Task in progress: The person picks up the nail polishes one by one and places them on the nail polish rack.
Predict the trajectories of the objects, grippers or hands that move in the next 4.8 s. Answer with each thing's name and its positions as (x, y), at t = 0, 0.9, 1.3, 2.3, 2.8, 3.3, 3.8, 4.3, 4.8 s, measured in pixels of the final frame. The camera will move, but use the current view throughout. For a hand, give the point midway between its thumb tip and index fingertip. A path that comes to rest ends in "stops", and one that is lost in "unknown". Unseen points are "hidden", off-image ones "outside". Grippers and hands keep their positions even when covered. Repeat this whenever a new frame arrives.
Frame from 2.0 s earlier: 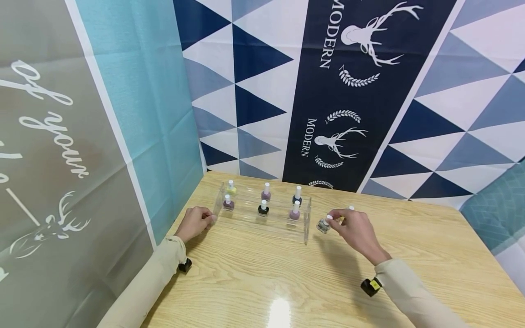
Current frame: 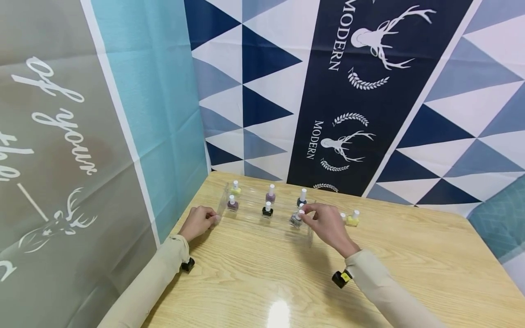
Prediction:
gray nail polish bottle: (297, 219) (279, 216) (273, 214) (258, 217) (251, 216) (244, 216) (238, 215) (234, 216) (230, 216)
right hand: (308, 213) (290, 211) (283, 211) (268, 213) (260, 213) (252, 211) (246, 210) (242, 211) (238, 211)

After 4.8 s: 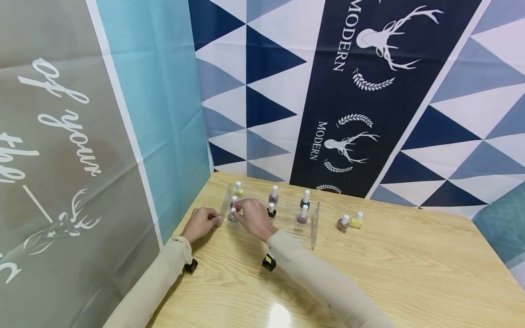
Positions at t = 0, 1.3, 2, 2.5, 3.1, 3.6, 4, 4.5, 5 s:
right hand: (240, 212) (239, 213) (258, 207) (277, 203) (302, 199) (328, 204) (347, 210) (357, 215) (356, 216)

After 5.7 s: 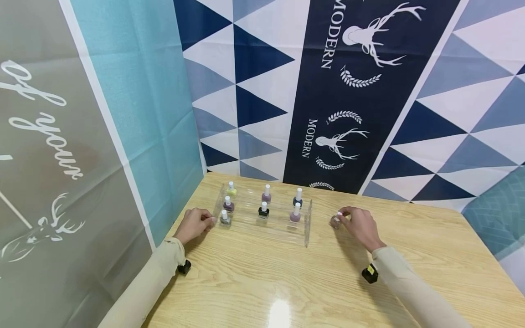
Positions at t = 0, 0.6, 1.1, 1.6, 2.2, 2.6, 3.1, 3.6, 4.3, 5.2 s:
pinkish-brown nail polish bottle: (336, 220) (336, 220) (337, 219) (338, 220) (334, 221) (331, 222) (326, 223) (322, 225) (316, 225) (301, 225)
right hand: (348, 215) (348, 214) (349, 213) (349, 215) (345, 216) (342, 216) (337, 217) (332, 220) (325, 220) (310, 221)

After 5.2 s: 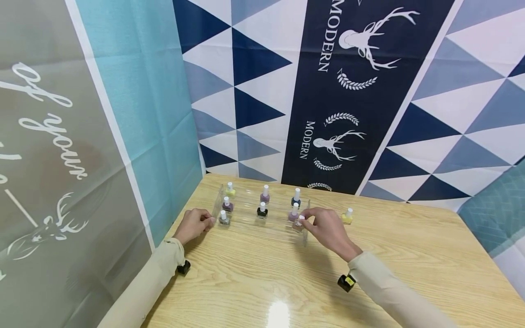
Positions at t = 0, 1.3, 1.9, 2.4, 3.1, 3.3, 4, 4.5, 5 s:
pinkish-brown nail polish bottle: (299, 224) (276, 224) (268, 222) (264, 224) (260, 225) stops
right hand: (308, 220) (284, 220) (277, 220) (272, 221) (268, 222) (267, 222) (266, 222) (273, 219) (296, 212)

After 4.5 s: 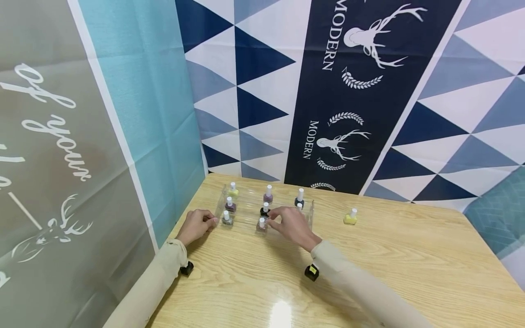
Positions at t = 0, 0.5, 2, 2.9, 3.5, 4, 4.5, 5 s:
right hand: (276, 220) (300, 212) (359, 206) (362, 211) (363, 211) (363, 211) (360, 212) (358, 213)

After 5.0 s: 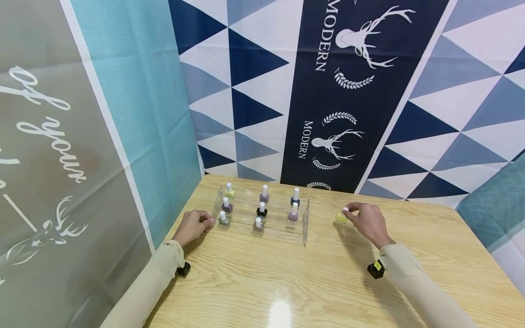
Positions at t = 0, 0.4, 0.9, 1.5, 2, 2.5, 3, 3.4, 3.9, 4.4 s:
yellow nail polish bottle: (342, 217) (339, 217) (336, 218) (332, 219) (329, 220) (325, 221) (319, 224) (313, 226) (308, 227) (302, 231)
right hand: (353, 211) (350, 212) (346, 214) (343, 214) (340, 216) (335, 217) (329, 219) (324, 222) (318, 223) (312, 227)

